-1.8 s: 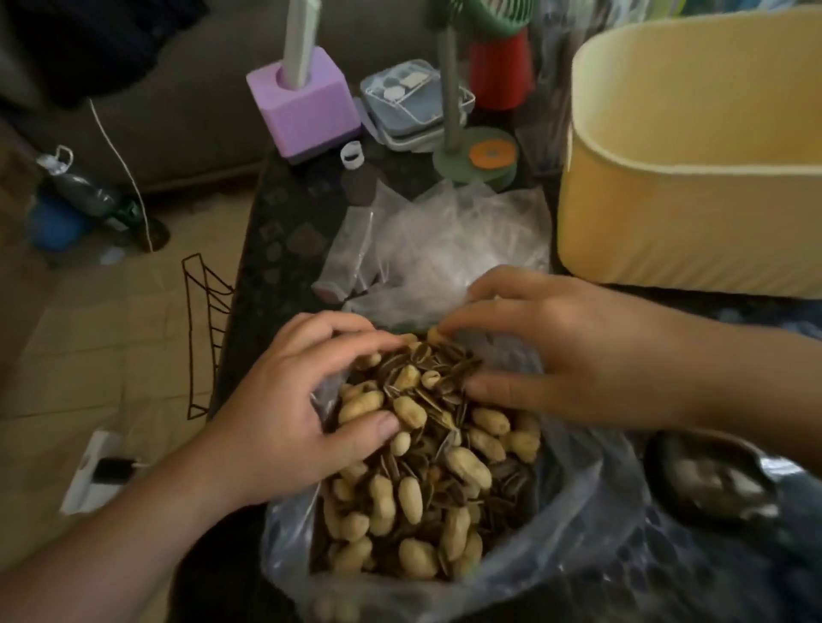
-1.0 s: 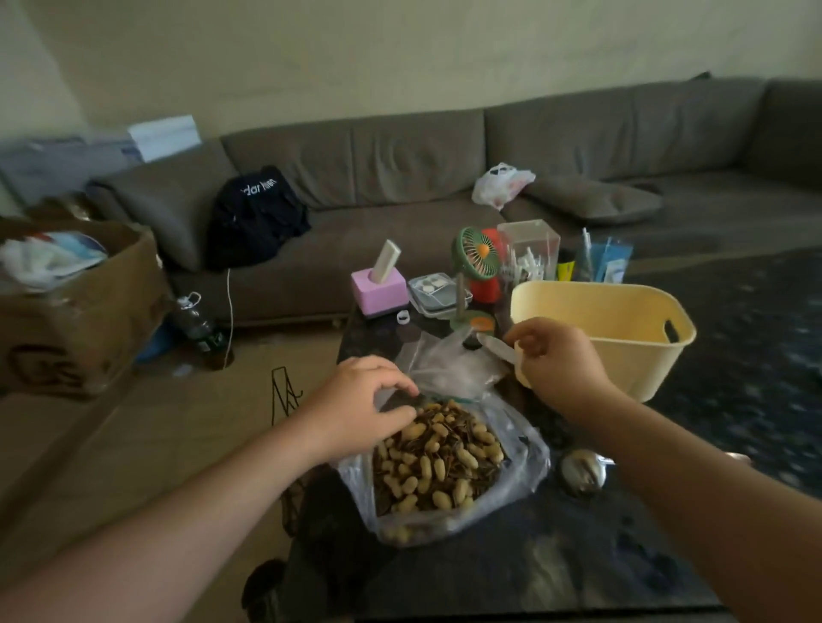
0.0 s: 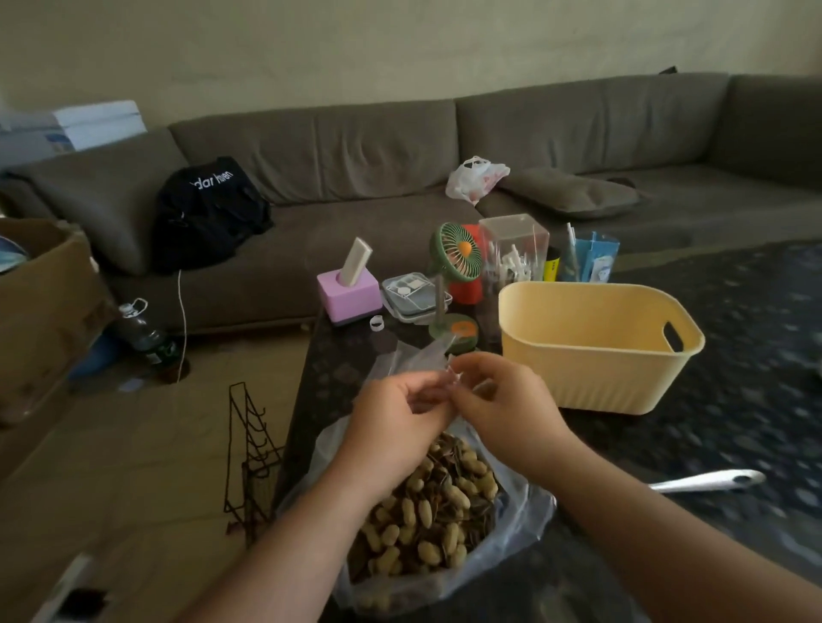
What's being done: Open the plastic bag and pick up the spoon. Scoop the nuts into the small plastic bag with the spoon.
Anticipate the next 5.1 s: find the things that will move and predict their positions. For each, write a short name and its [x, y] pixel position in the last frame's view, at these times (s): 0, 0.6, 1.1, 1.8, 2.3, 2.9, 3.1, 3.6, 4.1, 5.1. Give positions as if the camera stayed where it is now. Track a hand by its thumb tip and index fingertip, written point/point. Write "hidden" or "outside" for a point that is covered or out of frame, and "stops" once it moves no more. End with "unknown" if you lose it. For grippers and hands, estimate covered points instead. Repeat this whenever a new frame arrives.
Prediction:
small clear zip bag: [448, 383] [450, 430] [451, 424] [455, 430] [452, 436] [467, 441] [460, 442] [423, 434] [396, 457] [383, 436]
metal spoon: [661, 487] [661, 487] [661, 487] [661, 487] [661, 487] [647, 493] [643, 472] [617, 406] [529, 424] [522, 416]
left hand: [455, 401]/[461, 376] [469, 472]/[481, 382] [485, 467]/[465, 377] [494, 473]/[468, 370] [496, 473]/[474, 391] [499, 477]/[488, 390] [494, 474]/[479, 391] [460, 475]/[446, 389] [433, 499]/[428, 410] [417, 464]/[402, 381]
right hand: [456, 382]/[447, 370] [470, 420]/[453, 422] [481, 422]/[475, 416] [481, 413]/[475, 406] [484, 413]/[476, 408] [685, 508]/[662, 483] [676, 481]/[659, 475] [634, 399]/[584, 400] [513, 429]/[514, 432] [505, 411]/[499, 421]

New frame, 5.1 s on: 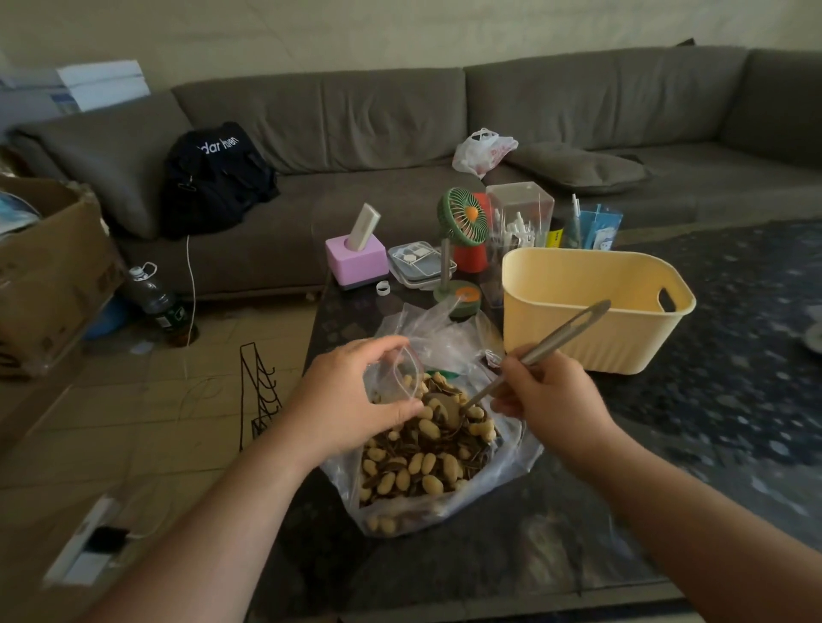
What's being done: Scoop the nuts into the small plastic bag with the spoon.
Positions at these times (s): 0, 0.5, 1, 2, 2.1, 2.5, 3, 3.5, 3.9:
small clear zip bag: [392, 378] [417, 389] [425, 387] [427, 384] [431, 387] [425, 380] [424, 377] [408, 366] [415, 384]
metal spoon: [520, 364] [547, 305] [491, 303] [477, 325] [472, 334] [463, 345] [494, 333] [506, 350] [489, 371]
left hand: [422, 403]/[410, 330] [449, 410]/[422, 351] [460, 406]/[429, 354] [457, 392]/[401, 303] [455, 394]/[400, 303] [445, 392]/[392, 301] [446, 381]/[392, 295] [434, 383]/[395, 311] [441, 392]/[438, 387]
right hand: [504, 359]/[498, 369] [533, 288]/[531, 297] [473, 313]/[480, 316] [468, 329]/[472, 331] [464, 334]/[465, 330] [461, 345]/[459, 338] [481, 326]/[476, 324] [496, 349]/[498, 357] [480, 368]/[483, 376]

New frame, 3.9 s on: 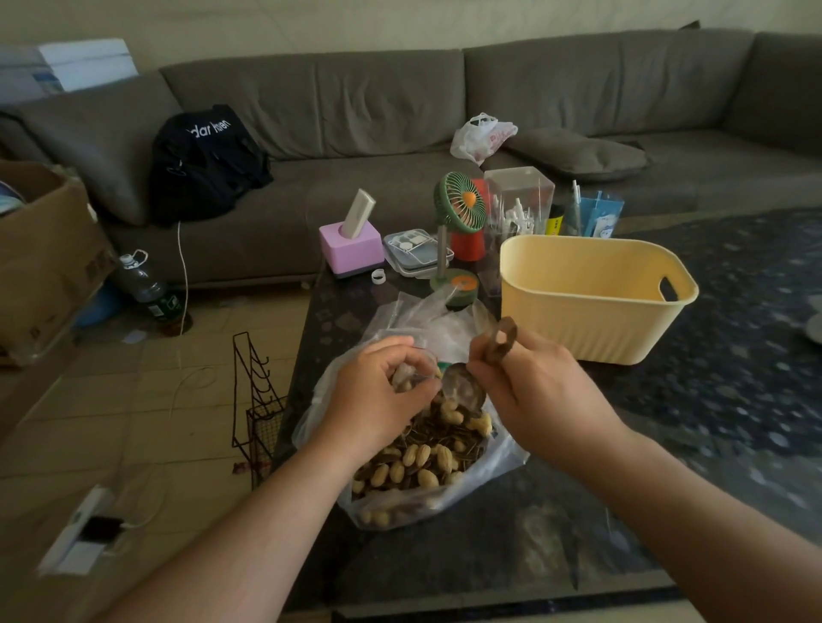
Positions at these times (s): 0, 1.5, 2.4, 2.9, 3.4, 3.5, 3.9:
small clear zip bag: [410, 375] [385, 356] [430, 381] stops
metal spoon: [485, 362] [497, 364] [494, 309] [471, 330] [483, 326] stops
left hand: [436, 383]/[433, 378] [410, 363]/[374, 299] [454, 391]/[407, 299] [456, 397]/[414, 306] [450, 379]/[397, 308] [454, 389]/[406, 322] [450, 385]/[422, 390]
right hand: [476, 358]/[479, 367] [486, 357]/[481, 364] [475, 314]/[480, 317] [460, 335]/[467, 337] [471, 327]/[474, 335] stops

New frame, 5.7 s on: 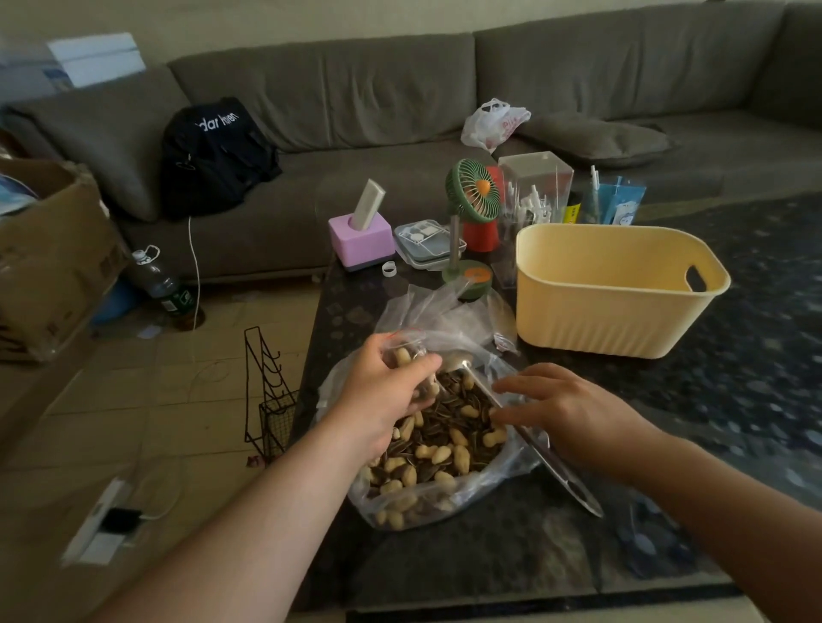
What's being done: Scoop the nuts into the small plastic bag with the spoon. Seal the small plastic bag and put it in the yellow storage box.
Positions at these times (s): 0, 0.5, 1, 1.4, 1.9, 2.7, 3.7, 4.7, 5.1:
small clear zip bag: [414, 366] [456, 360] [441, 377] [421, 402] [420, 427] [435, 376] [442, 346] [439, 347] [448, 350]
left hand: [439, 357]/[420, 334] [468, 356]/[462, 337] [449, 369]/[445, 342] [420, 395]/[429, 386] [435, 409]/[424, 400] [424, 353]/[424, 348] [420, 318]/[427, 318] [412, 308]/[427, 308] [430, 318]/[438, 312]
right hand: [532, 432]/[484, 417] [438, 393]/[441, 345] [449, 370]/[443, 351] [439, 398]/[433, 372] [436, 405]/[433, 378] [458, 342]/[457, 347] [469, 320]/[467, 325] [462, 318]/[459, 326] [469, 317]/[467, 327]

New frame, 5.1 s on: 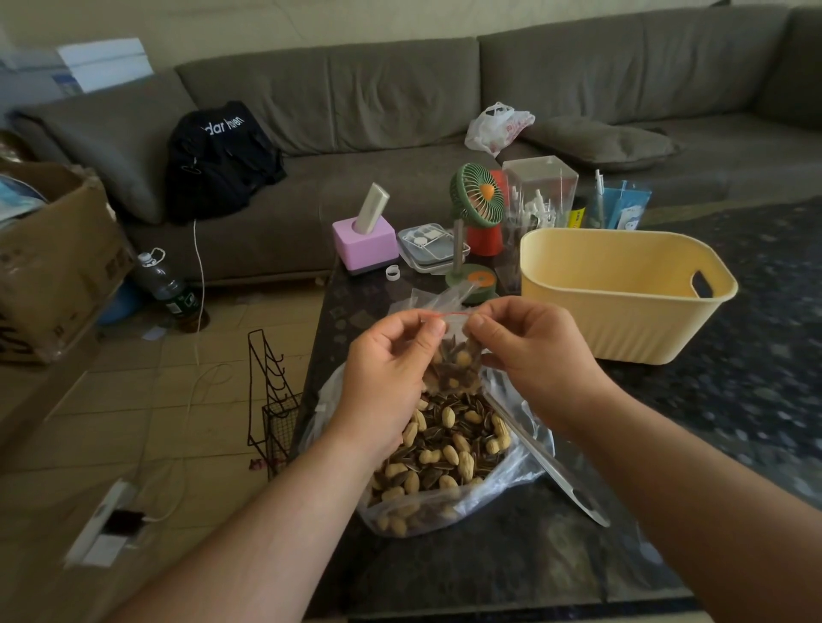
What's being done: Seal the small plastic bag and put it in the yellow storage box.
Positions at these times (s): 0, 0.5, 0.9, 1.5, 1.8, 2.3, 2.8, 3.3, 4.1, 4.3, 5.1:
small clear zip bag: [452, 356] [448, 355] [454, 356] [458, 361] [458, 358] [452, 334] [445, 365] [446, 362] [445, 361] [470, 357] [470, 343]
left hand: [434, 323]/[442, 317] [427, 322]/[440, 321] [437, 324]/[451, 320] [441, 327]/[458, 325] [443, 320]/[452, 316] [456, 340]/[443, 321] [448, 334]/[436, 291] [435, 326]/[438, 324] [429, 327]/[433, 328] [418, 321]/[442, 332] [473, 360]/[470, 336]
right hand: [473, 322]/[471, 332] [467, 327]/[464, 334] [462, 328]/[458, 331] [456, 331]/[454, 333] [464, 325]/[467, 335] [485, 330]/[485, 330] [455, 348]/[449, 330] [466, 329]/[454, 341] [469, 334]/[467, 343] [486, 313]/[479, 335] [468, 332]/[457, 342]

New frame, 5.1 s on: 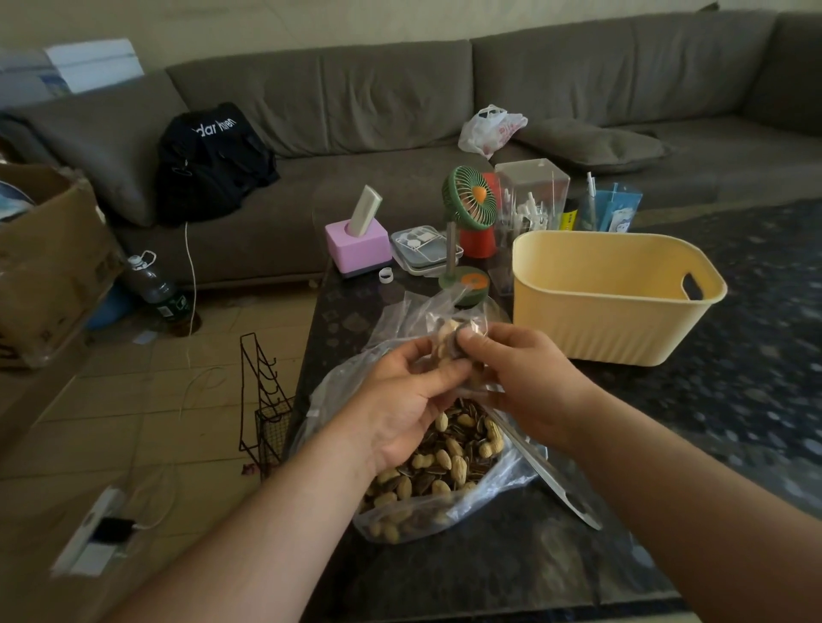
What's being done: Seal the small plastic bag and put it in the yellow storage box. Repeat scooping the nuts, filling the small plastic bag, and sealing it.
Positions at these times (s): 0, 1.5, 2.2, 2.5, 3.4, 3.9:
small clear zip bag: [462, 347] [615, 239] [594, 351] [590, 377] hidden hidden
yellow storage box: [614, 295] [604, 299] [735, 361] [714, 359] [685, 345] [685, 345]
small clear zip bag: hidden hidden hidden hidden [407, 313] [372, 306]
left hand: [465, 364]/[462, 339] [527, 281]/[531, 282] [577, 349]/[605, 312] [566, 340]/[587, 314] [405, 316]/[402, 315] [376, 300]/[372, 320]
right hand: [460, 335]/[449, 346] [614, 221]/[615, 213] [593, 342]/[595, 329] [605, 363]/[566, 354] [510, 329]/[482, 313] [489, 340]/[466, 329]

